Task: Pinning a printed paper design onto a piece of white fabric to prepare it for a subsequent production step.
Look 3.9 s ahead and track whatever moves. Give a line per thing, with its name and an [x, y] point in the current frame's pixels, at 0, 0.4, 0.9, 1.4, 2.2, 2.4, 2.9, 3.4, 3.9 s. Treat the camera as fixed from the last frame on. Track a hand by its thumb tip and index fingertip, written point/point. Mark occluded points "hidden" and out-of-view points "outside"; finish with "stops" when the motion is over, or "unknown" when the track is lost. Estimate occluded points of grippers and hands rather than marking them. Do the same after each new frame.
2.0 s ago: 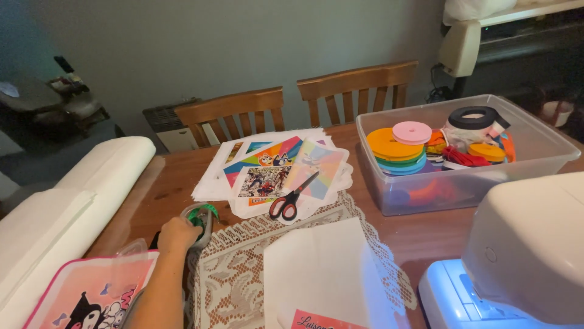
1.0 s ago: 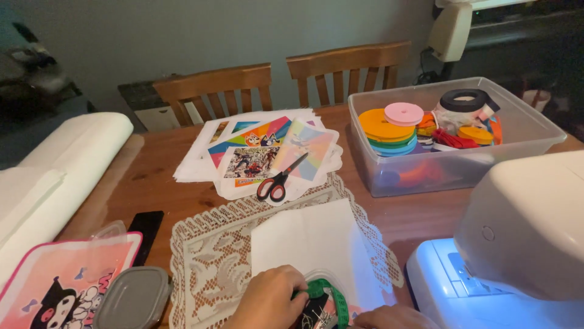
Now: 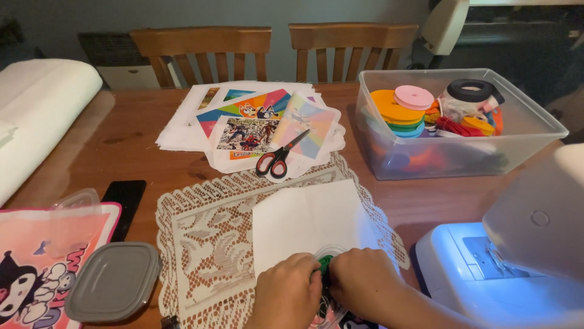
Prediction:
left hand: [313, 275]/[314, 274] [313, 274]/[309, 279] [309, 279]/[312, 276] [309, 280]/[310, 279] [311, 278]/[308, 277] [311, 274]/[312, 281] [308, 283]/[302, 280] stops
right hand: [339, 282]/[348, 287] [336, 293]/[343, 293] [330, 248]/[343, 254] [342, 233]/[341, 239] [330, 280]/[331, 274] [327, 270]/[324, 273] [338, 268]/[337, 267] [331, 265]/[334, 266] [339, 268]/[345, 263]

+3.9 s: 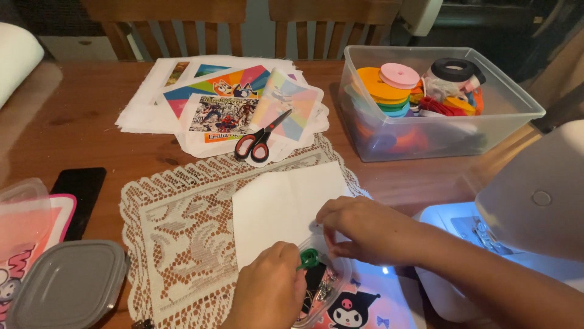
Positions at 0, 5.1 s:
small clear plastic container with pins and green measuring tape: [318, 281] outside
pink Kuromi printed design sheet: [349, 313] [336, 286]
right hand: [331, 255]/[337, 249] [354, 291]/[352, 265]

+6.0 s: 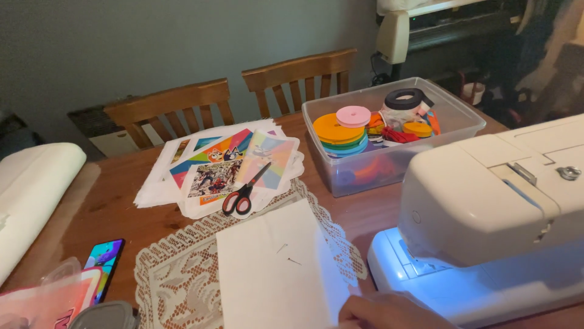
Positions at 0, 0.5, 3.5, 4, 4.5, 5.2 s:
pink Kuromi printed design sheet: [303, 323] [300, 324] outside outside outside outside
right hand: outside [318, 318]/[328, 295] [376, 327]/[358, 319] [380, 324]/[376, 321] unknown

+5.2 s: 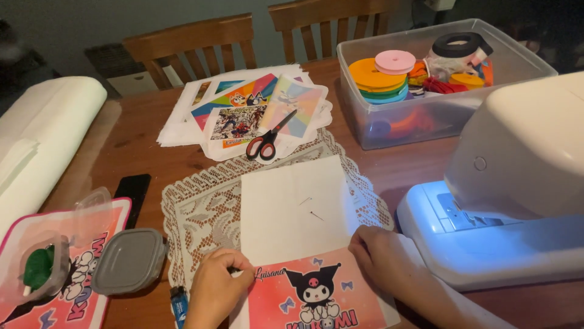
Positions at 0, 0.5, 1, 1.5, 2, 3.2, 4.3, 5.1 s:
pink Kuromi printed design sheet: [316, 297] [315, 287] [316, 289] [317, 289] [317, 288] [311, 287] stops
left hand: [249, 271]/[250, 279] [250, 262]/[254, 269] [251, 260]/[254, 268] [252, 261]/[254, 267] [254, 260]/[252, 268] [251, 257]/[249, 264] [251, 259]/[246, 267] [252, 259]/[254, 260]
right hand: [354, 244]/[360, 251] [353, 237]/[358, 243] [354, 235]/[359, 240] [353, 235]/[357, 238] [352, 236]/[357, 238] [274, 251]/[277, 253] [281, 246]/[284, 253] [277, 254]/[285, 249]

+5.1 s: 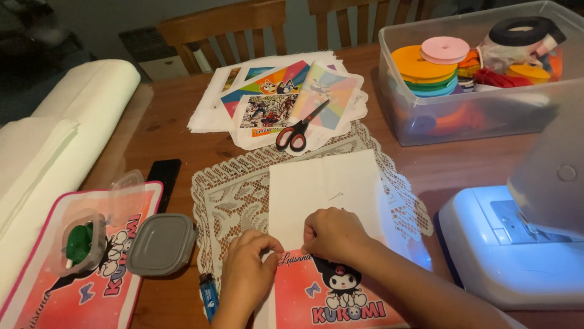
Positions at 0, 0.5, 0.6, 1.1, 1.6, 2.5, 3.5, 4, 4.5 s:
metal straight pin: [346, 210] [346, 210] [346, 210] [346, 210] hidden hidden [305, 217] [294, 244] [294, 251]
left hand: [277, 254]/[280, 256] [294, 281]/[281, 256] [309, 279]/[284, 255] [323, 283]/[291, 251] [334, 283]/[295, 249] [338, 284]/[293, 248] [335, 286]/[295, 250] [314, 279]/[281, 250] [317, 280]/[283, 248]
right hand: [303, 251]/[313, 247] [303, 252]/[310, 248] [304, 252]/[310, 248] [305, 250]/[311, 250] [315, 221]/[316, 223] [342, 207]/[344, 212] [308, 220]/[303, 217] [297, 241]/[299, 246] [299, 249]/[302, 255]

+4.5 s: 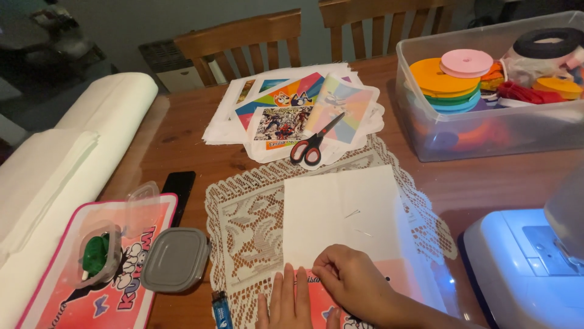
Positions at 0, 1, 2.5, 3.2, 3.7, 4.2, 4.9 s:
left hand: [337, 303]/[301, 268] [336, 308]/[301, 269] [332, 313]/[298, 272] [331, 313]/[300, 273] stops
right hand: [317, 269]/[321, 276] [316, 271]/[320, 278] [312, 268]/[317, 274] [309, 267]/[316, 275] [309, 266]/[315, 275] [311, 274]/[311, 276] [351, 264]/[351, 268]

